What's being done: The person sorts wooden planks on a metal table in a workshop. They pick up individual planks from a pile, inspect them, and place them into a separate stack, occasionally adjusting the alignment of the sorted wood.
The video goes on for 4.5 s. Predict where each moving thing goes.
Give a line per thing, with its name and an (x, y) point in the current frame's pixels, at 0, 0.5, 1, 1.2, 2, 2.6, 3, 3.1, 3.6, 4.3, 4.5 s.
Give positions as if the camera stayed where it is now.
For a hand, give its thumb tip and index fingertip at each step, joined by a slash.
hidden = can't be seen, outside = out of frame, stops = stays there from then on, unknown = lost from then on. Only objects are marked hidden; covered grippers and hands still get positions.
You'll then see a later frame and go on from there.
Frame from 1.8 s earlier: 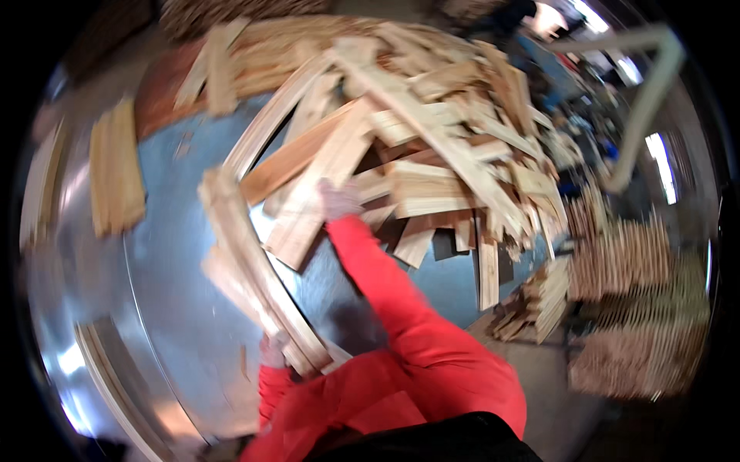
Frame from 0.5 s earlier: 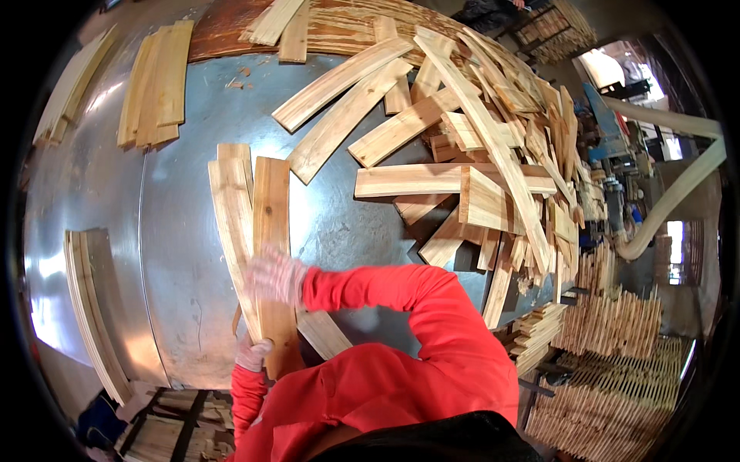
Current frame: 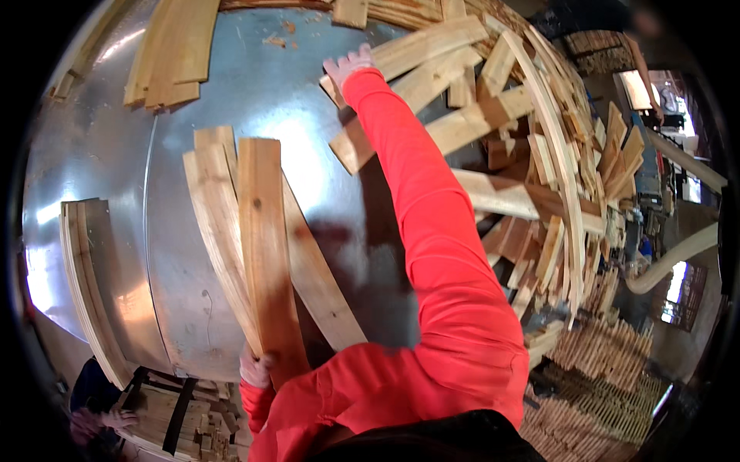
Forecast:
bundle of pale wooden planks: (220, 237) (226, 226) (226, 251) (236, 267) (222, 302) (237, 316) (228, 321) (223, 322) (218, 314) (212, 313) (221, 322)
reddish-brown knotted plank: (266, 254) (275, 259) (283, 263) (284, 272) (295, 270) (273, 305) hidden hidden hidden hidden hidden
pale streaked plank: (405, 52) (268, 256) (250, 262) (251, 273) hidden hidden hidden hidden hidden hidden hidden
pale knotted plank: (410, 95) (410, 95) (420, 95) (416, 162) (235, 304) hidden hidden hidden hidden hidden hidden
pale pink-tinged plank: (314, 271) (314, 271) (314, 271) (314, 271) (314, 271) (314, 271) (310, 287) (292, 307) (309, 271) (305, 300) (277, 301)
left hand: (268, 352)/(265, 334) (279, 328)/(271, 298) (272, 341)/(246, 316) (277, 346)/(234, 326) (267, 353)/(225, 341) (277, 352)/(225, 343) (256, 355)/(207, 339) (248, 357)/(200, 342) (250, 356)/(199, 344) (239, 361)/(216, 337) (223, 363)/(234, 340)
right hand: (344, 78)/(337, 66) (283, 323)/(280, 316) (356, 141)/(401, 133) (430, 218)/(400, 181) (292, 371)/(292, 356) (289, 337)/(287, 292) (306, 317)/(315, 271) (299, 320)/(287, 290) (307, 278)/(282, 279) (336, 323)/(297, 309) (287, 337)/(267, 302)

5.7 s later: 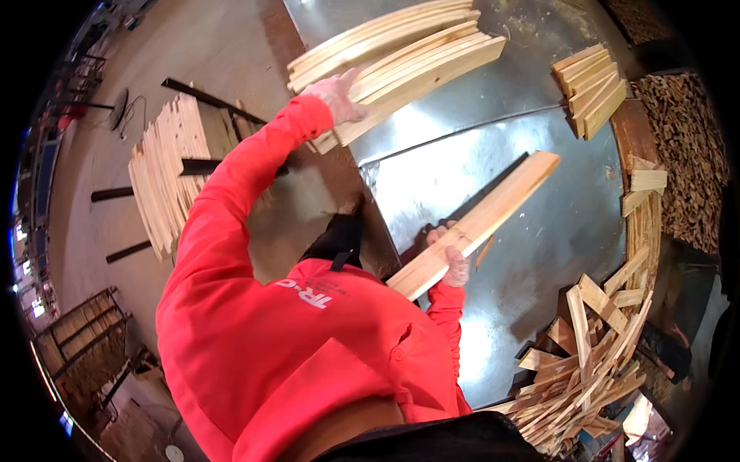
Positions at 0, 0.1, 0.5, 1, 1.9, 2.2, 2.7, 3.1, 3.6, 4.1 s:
bundle of pale wooden planks: (407, 79) (403, 73) (386, 64) stops
pale pink-tinged plank: (474, 225) (451, 195) (398, 124) (433, 142) (503, 138) (260, 158) (252, 247) (184, 203) (190, 134) hidden
long pale plank: hidden hidden hidden hidden (234, 109) (239, 235) (242, 260) (182, 201) (186, 137) hidden
pale knotted plank: hidden hidden hidden (405, 89) (405, 89) (405, 89) (405, 89) (405, 89) (412, 100) (390, 81)
left hand: (366, 112)/(353, 76) (352, 105)/(342, 71) (332, 36)/(317, 32) (327, 35)/(320, 33) (135, 159)/(140, 148) (104, 207)/(127, 174) (207, 253)/(176, 226) (154, 231)/(144, 229) (199, 151)/(195, 157) (262, 52)/(266, 42)
right hand: (452, 247)/(452, 220) (426, 219)/(431, 193) (351, 135)/(379, 128) (407, 152)/(407, 140) (457, 199)/(470, 166) (368, 257)/(347, 188) (311, 284)/(279, 243) (210, 124)/(205, 112) (382, 133)/(419, 138) (354, 99)/(385, 98)

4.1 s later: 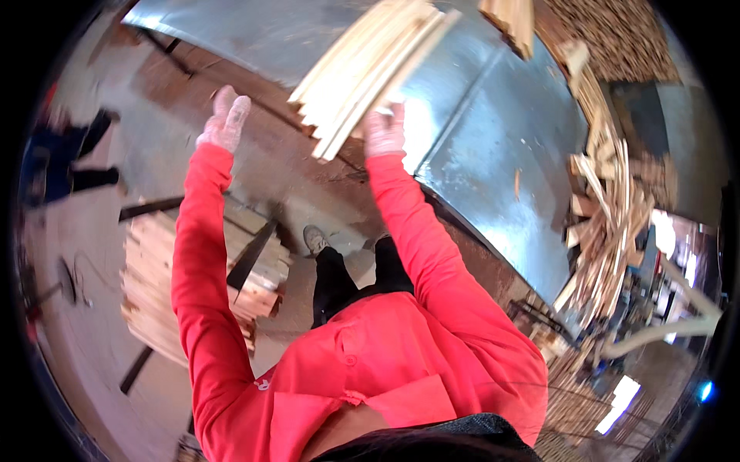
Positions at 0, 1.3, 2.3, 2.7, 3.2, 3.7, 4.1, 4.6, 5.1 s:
pair of knotty planks: hidden (600, 180) (528, 193) (515, 174) (506, 154) (493, 160) stops
rough wavy-edged plank: hidden hidden (555, 191) (551, 188) (530, 202) (537, 198) (532, 201) (550, 222) (558, 221)
left hand: (237, 112)/(223, 101) (584, 239)/(582, 231) (531, 204)/(519, 198) (511, 198)/(502, 184) (491, 191)/(482, 170) (534, 206)/(521, 185) (530, 214)/(525, 215) (582, 195)/(569, 183) (567, 232)/(563, 223)
right hand: (364, 115)/(388, 101) (618, 227)/(627, 218) (543, 239)/(558, 225) (543, 236)/(564, 224) (534, 241)/(539, 235) (526, 246)/(545, 231) (536, 249)/(528, 243) (541, 278)/(537, 270) (558, 272)/(555, 264)

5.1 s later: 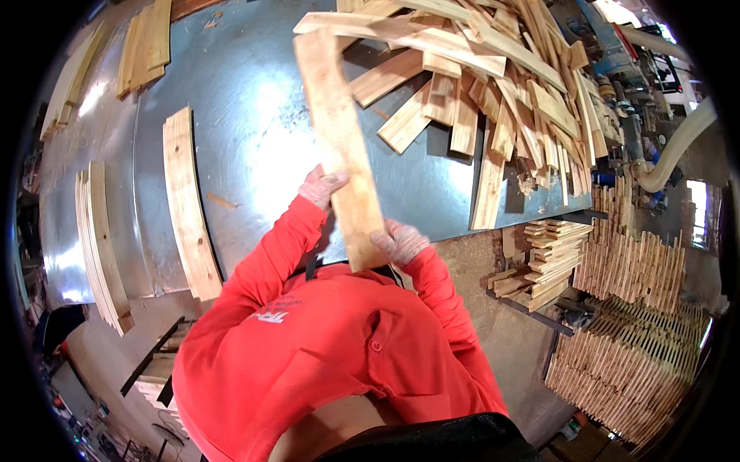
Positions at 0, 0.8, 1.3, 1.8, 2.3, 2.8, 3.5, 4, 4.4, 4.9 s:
pair of knotty planks: (187, 206) (187, 206) (187, 206) (181, 189) (179, 204) (161, 228) (156, 250) stops
rough wavy-edged plank: (341, 150) (306, 148) stops
wide cream plank: hidden (389, 111) (225, 161) (208, 197) (191, 207) (172, 231) (165, 248) stops
pale wooden plank: hidden (516, 40) (444, 28) (245, 152) (195, 210) (181, 233) (174, 247) stops
pale wooden plank: hidden hidden hidden hidden hidden hidden (500, 53) (454, 39) (256, 108) (213, 189)
brown-streaked knotty plank: hidden hidden hidden hidden hidden hidden hidden (534, 78) (311, 122) (230, 172)
tan wooden plank: hidden hidden hidden hidden hidden hidden (526, 115) (501, 112) (341, 93) (264, 109)
yellowish wooden plank: hidden hidden hidden hidden hidden hidden hidden hidden (373, 49) (305, 100)
left hand: (337, 167)/(338, 152) (364, 101)/(385, 97) (245, 181)/(226, 179) (210, 228)/(184, 230) (198, 226)/(175, 223) (186, 277)/(156, 265) (493, 60)/(462, 34) (466, 89)/(432, 51) (284, 152)/(247, 156) (220, 200)/(207, 203)
right hand: (380, 227)/(383, 210) (459, 133)/(447, 114) (412, 19)/outside (250, 154)/(250, 153) (213, 248)/(199, 239) (485, 173)/(490, 165) (549, 122)/(542, 134) (528, 116)/(528, 101) (365, 90)/(390, 48) (305, 158)/(325, 112)

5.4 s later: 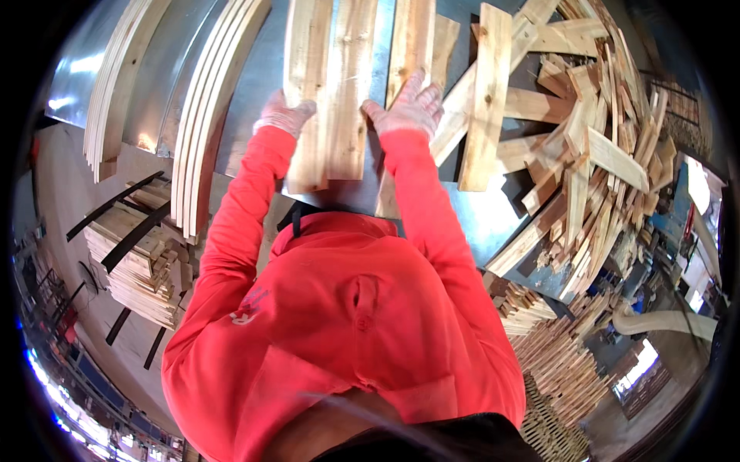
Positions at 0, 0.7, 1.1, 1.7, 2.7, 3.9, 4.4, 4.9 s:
pair of knotty planks: (205, 110) (205, 110) (205, 110) (205, 110) (205, 110) (183, 114) (178, 93) (130, 103)
pale wooden plank: (306, 87) (289, 76) (286, 81) (277, 97) (252, 118) (204, 102) (203, 94) (145, 102)
tan wooden plank: (410, 58) (314, 85) (297, 80) (289, 95) hidden hidden hidden hidden
yellowish wooden plank: (487, 98) (485, 97) (310, 79) (302, 100) hidden hidden hidden hidden
smooth pale plank: (474, 90) (474, 90) (474, 90) (317, 108) (325, 97) (319, 86) stops
left hand: (315, 102)/(299, 92) (306, 109)/(274, 92) (290, 155)/(246, 128) (279, 139)/(239, 119) (263, 135)/(246, 107) (235, 159)/(199, 118) (203, 117)/(213, 97) (127, 145)/(125, 136)
right hand: (369, 104)/(416, 76) (463, 118)/(485, 108) (335, 133)/(365, 87) (283, 156)/(298, 142) (304, 121)/(319, 104) (259, 133)/(254, 127) (219, 126)/(258, 77) (140, 136)/(172, 85)

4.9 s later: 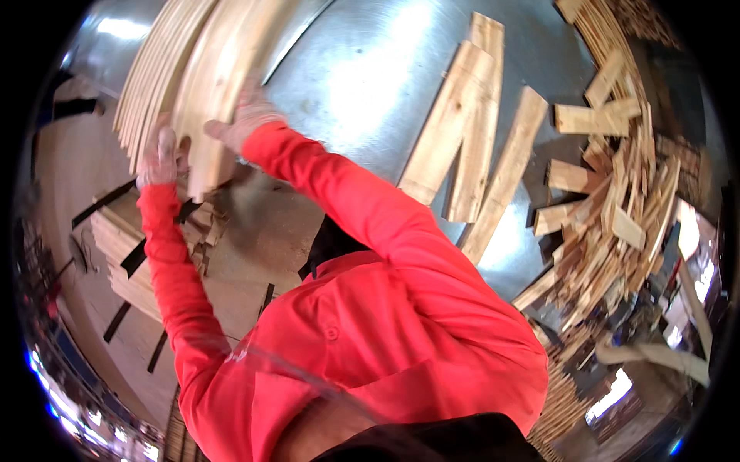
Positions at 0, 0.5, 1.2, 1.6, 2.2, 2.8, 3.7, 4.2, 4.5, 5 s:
pair of knotty planks: (208, 81) (227, 54) hidden hidden hidden hidden hidden hidden hidden hidden
pale wooden plank: (231, 87) (251, 63) hidden hidden hidden hidden hidden hidden hidden hidden
brown-streaked knotty plank: (480, 121) (480, 121) (469, 115) (483, 147) (434, 161) (367, 162) (481, 183) (509, 192) (512, 198) (529, 188)
smooth pale plank: (445, 125) (437, 147) (360, 135) (401, 125) (324, 103) (413, 119) (402, 169) (401, 176) (439, 199) (439, 199)
left hand: (184, 133)/(176, 119) (295, 146)/(269, 98) (355, 154)/(336, 156) (409, 103)/(394, 104) (297, 127)/(291, 123) (348, 171)/(347, 155) (395, 150)/(379, 145) (435, 164)/(390, 123) (532, 212)/(524, 185) (541, 231)/(536, 206)
right hand: (213, 128)/(262, 75) (402, 169)/(454, 152) (445, 172)/(480, 147) (491, 195)/(491, 173) (555, 178)/(544, 164) (487, 139)/(507, 124) (484, 224)/(479, 210) (497, 256)/(500, 233) (504, 268)/(493, 245) (515, 227)/(505, 216)

